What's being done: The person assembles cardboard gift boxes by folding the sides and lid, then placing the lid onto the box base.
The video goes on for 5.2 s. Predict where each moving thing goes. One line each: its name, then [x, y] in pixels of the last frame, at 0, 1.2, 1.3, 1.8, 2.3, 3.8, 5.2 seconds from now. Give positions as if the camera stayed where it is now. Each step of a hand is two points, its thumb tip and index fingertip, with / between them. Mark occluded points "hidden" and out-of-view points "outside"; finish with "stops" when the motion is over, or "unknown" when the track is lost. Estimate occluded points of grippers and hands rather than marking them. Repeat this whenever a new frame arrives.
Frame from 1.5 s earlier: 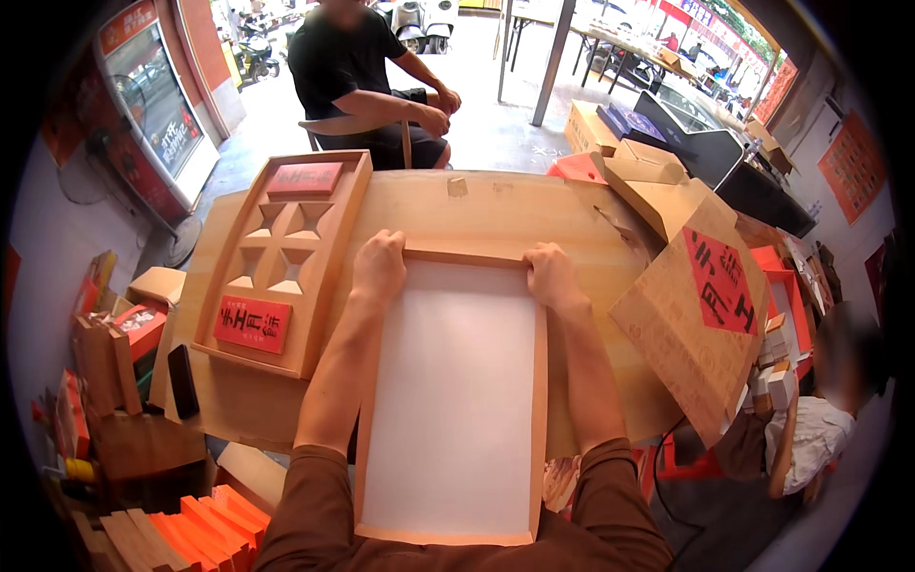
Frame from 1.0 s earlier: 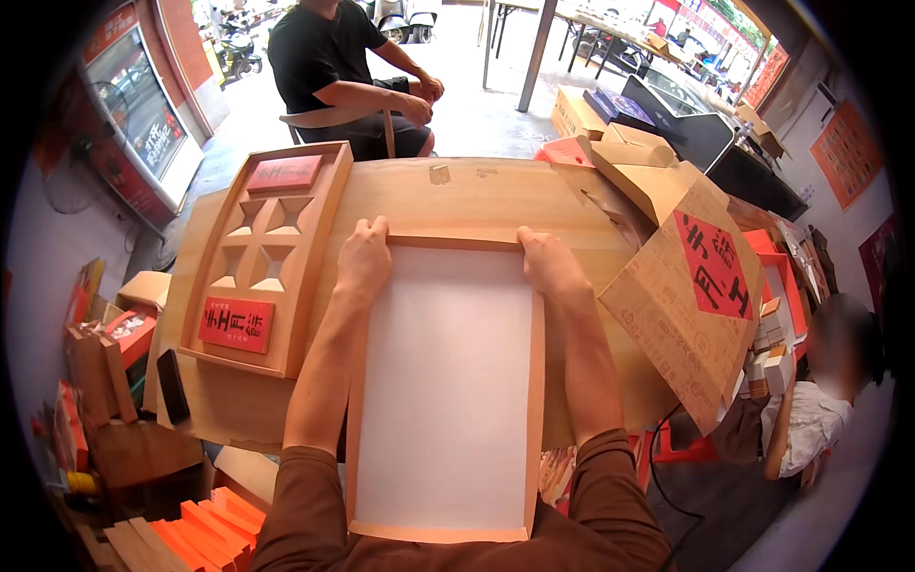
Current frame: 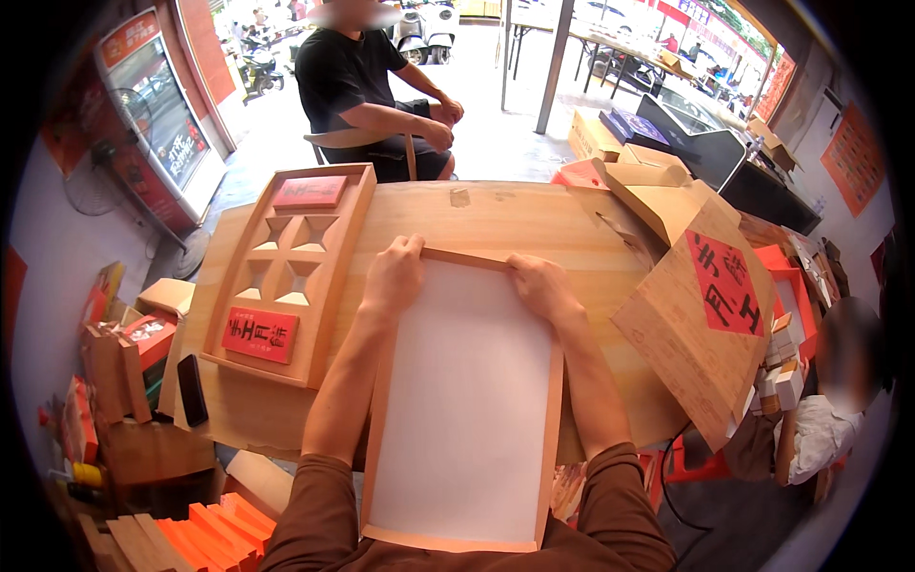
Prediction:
cardboard box lid with red diamond label: [463, 396] [476, 396] [474, 390] [413, 372] [359, 344] [337, 373] [351, 420]
left hand: [419, 259]/[421, 242] [403, 532]/[415, 527] [393, 520]/[406, 515] [341, 488]/[332, 482] [237, 382]/[228, 368] [226, 497]/[208, 483] [226, 420]/[237, 405]
right hand: [514, 268]/[514, 266] [531, 257]/[527, 249] [541, 253]/[537, 243] [549, 250]/[547, 245] [523, 296]/[528, 295] [463, 260]/[462, 241] [516, 401]/[498, 384]

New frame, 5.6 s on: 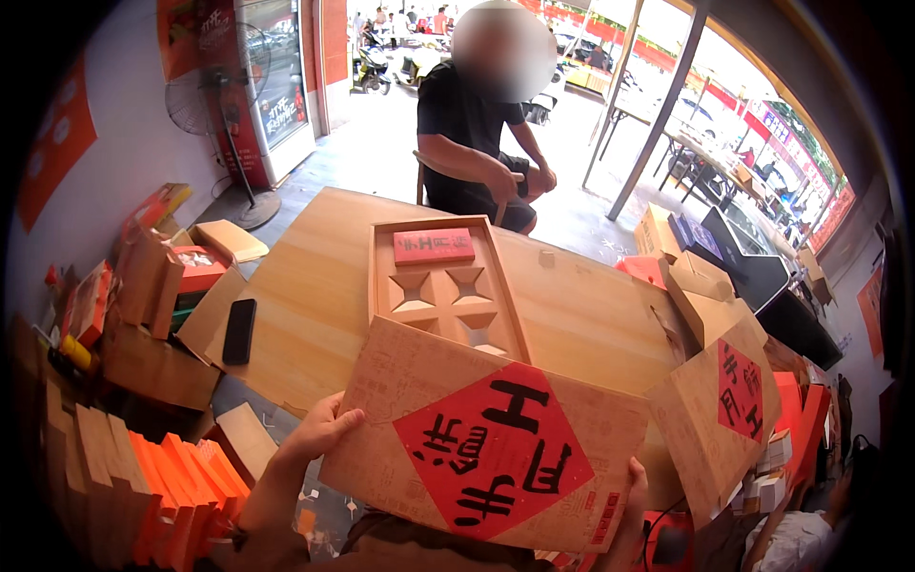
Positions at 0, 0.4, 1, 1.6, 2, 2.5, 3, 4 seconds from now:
cardboard box lid with red diamond label: [489, 443] [442, 372] [470, 309] [504, 366] [501, 365] [498, 357] [497, 420] [518, 431]
left hand: [358, 405]/[368, 393] [364, 268]/[371, 266] [408, 228]/[409, 229] [373, 290]/[368, 296] [372, 284]/[370, 294] [392, 287]/[401, 250] [383, 305]/[391, 284] [366, 414]/[357, 354]
right hand: [628, 457]/[606, 439] [550, 466]/[530, 445] [567, 401]/[563, 389] [606, 382]/[593, 395] [597, 372]/[595, 389] [606, 333]/[602, 324] [607, 411]/[603, 397] [551, 498]/[587, 458]

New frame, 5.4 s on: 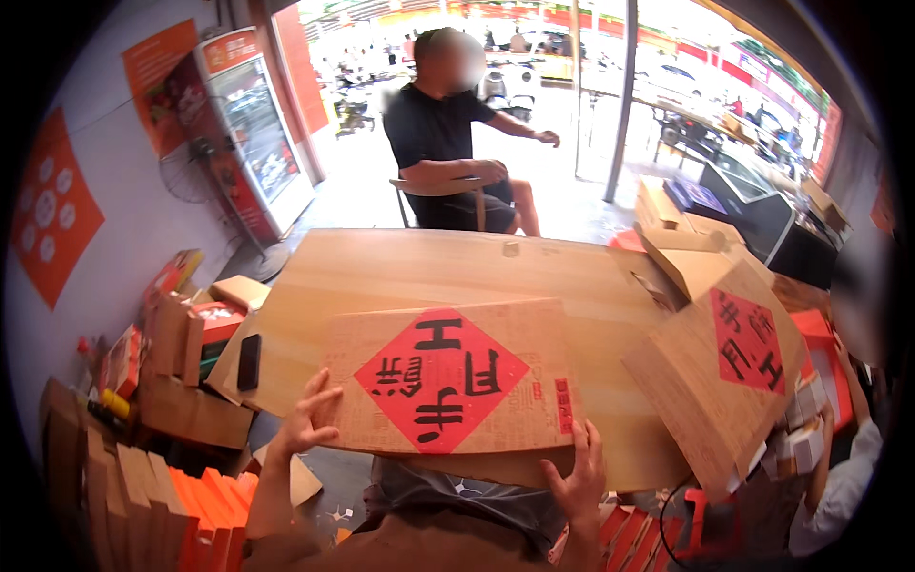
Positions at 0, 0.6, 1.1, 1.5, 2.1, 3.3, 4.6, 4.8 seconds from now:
cardboard box lid with red diamond label: [446, 380] [392, 313] [340, 270] stops
flat brown paper bag with red diamond label: [718, 369] [718, 369] [718, 369] [718, 369] [718, 369] [667, 279] [497, 318] [497, 318]
left hand: [342, 435]/[340, 392] [368, 405]/[337, 378] [370, 334]/[333, 327] [381, 367]/[354, 331] [517, 403]/[540, 380] [505, 387]/[521, 361] [505, 445]/[516, 433] [508, 416]/[520, 387]
right hand: [545, 457]/[578, 422] [541, 438]/[567, 396] [542, 434]/[564, 402] [541, 434]/[562, 408] [660, 433]/[707, 392] [671, 423]/[672, 410] [678, 356]/[678, 355] [670, 355]/[673, 351]

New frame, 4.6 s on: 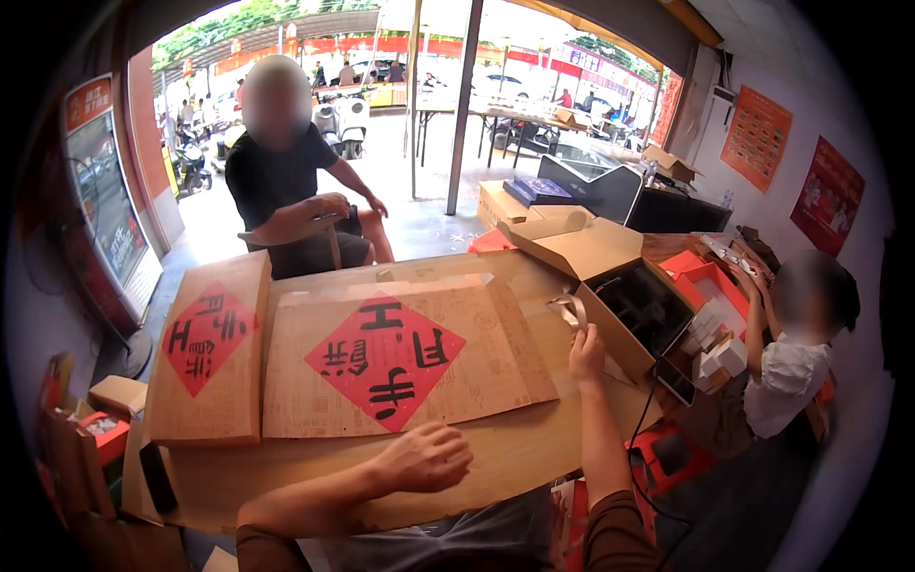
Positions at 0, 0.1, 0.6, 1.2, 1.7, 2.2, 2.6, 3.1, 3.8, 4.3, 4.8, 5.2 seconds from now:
tan ribbon handle: [572, 310] [574, 311] [570, 321] [401, 433] [412, 403] [388, 418] [393, 421] [416, 442] [423, 447] [419, 446] [413, 457] [412, 458]
tan ribbon handle: [572, 310] [574, 311] [567, 321] [428, 403] [503, 341] [547, 328] [577, 344] stops
left hand: [462, 470]/[468, 454] [450, 442]/[450, 410] [437, 421]/[435, 400] [413, 394]/[421, 384] [383, 393]/[392, 387] [388, 388]/[398, 387] [393, 389]/[394, 381] [424, 401]/[426, 392] [427, 401]/[425, 398] [422, 396]/[420, 393] stops
right hand: [579, 331]/[578, 329] [573, 332]/[573, 328] [564, 334]/[566, 338] [422, 425]/[416, 422] [514, 336]/[508, 323] [552, 326]/[559, 312] [460, 397]/[451, 387] [443, 409]/[436, 387] [462, 407]/[440, 391] [470, 404]/[442, 389] [452, 393]/[450, 391] [453, 397]/[448, 393]

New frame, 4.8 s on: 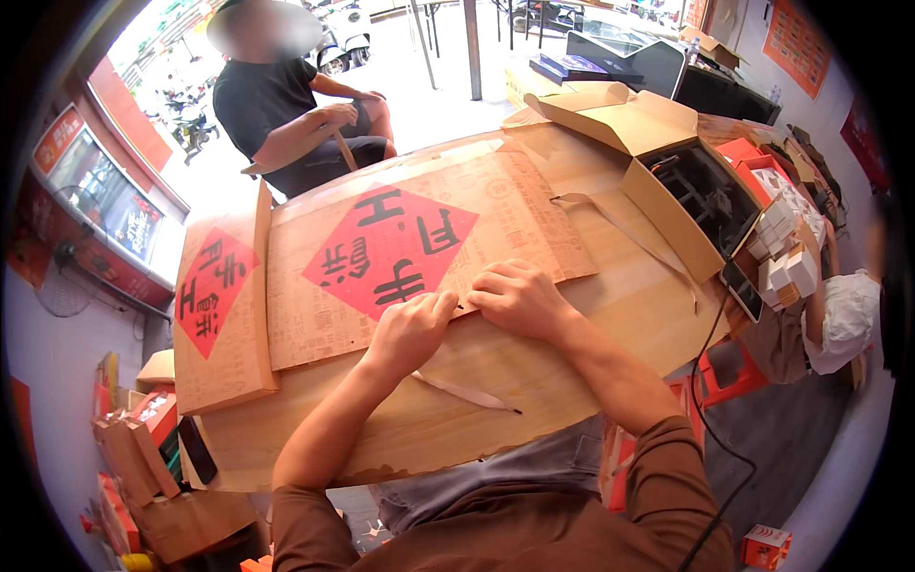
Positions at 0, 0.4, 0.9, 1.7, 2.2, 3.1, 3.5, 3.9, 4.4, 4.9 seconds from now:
tan ribbon handle: [440, 383] [438, 386] [440, 387] [437, 390] [429, 383] [441, 329] [438, 384] [422, 332] [377, 275] [404, 327]
left hand: [445, 311]/[445, 304] [444, 306]/[442, 299] [452, 310]/[450, 301] [460, 309]/[468, 307] [466, 311]/[476, 318] [478, 432]/[474, 408] [452, 313]/[444, 308] [424, 285]/[428, 306] [351, 283]/[341, 247] [364, 363]/[346, 346]
right hand: [482, 301]/[479, 299] [483, 306]/[476, 302] [480, 306]/[475, 301] [473, 305]/[456, 290] [482, 300]/[467, 286] [508, 262]/[500, 256] [492, 290]/[486, 289] [492, 290]/[488, 290] [508, 270]/[504, 267] [518, 261]/[524, 262]

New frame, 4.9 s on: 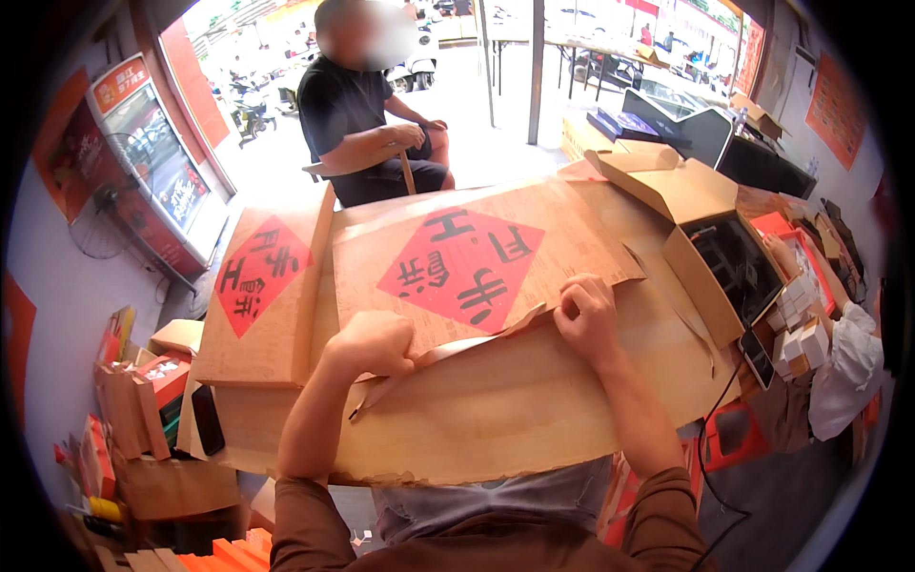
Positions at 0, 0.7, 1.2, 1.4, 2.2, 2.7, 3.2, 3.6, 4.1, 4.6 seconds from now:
tan ribbon handle: [450, 347] [510, 334] [537, 335] [538, 341] [480, 291] [492, 265] [577, 364] [579, 367] [564, 382] [579, 374]
left hand: [407, 374]/[392, 355] [459, 331]/[456, 328] [502, 358]/[488, 354] [508, 385]/[482, 382] [412, 318]/[416, 342] [470, 313]/[470, 315] [477, 333]/[482, 328] [481, 336]/[486, 332] [473, 349]/[477, 333] [480, 353]/[485, 338]
right hand: [564, 305]/[570, 307] [545, 307]/[545, 319] [533, 310]/[524, 325] [532, 311]/[527, 326] [551, 294]/[514, 295] [518, 337]/[514, 304] [511, 342]/[506, 312] [513, 342]/[501, 312] [509, 333]/[501, 322] [503, 351]/[493, 348]

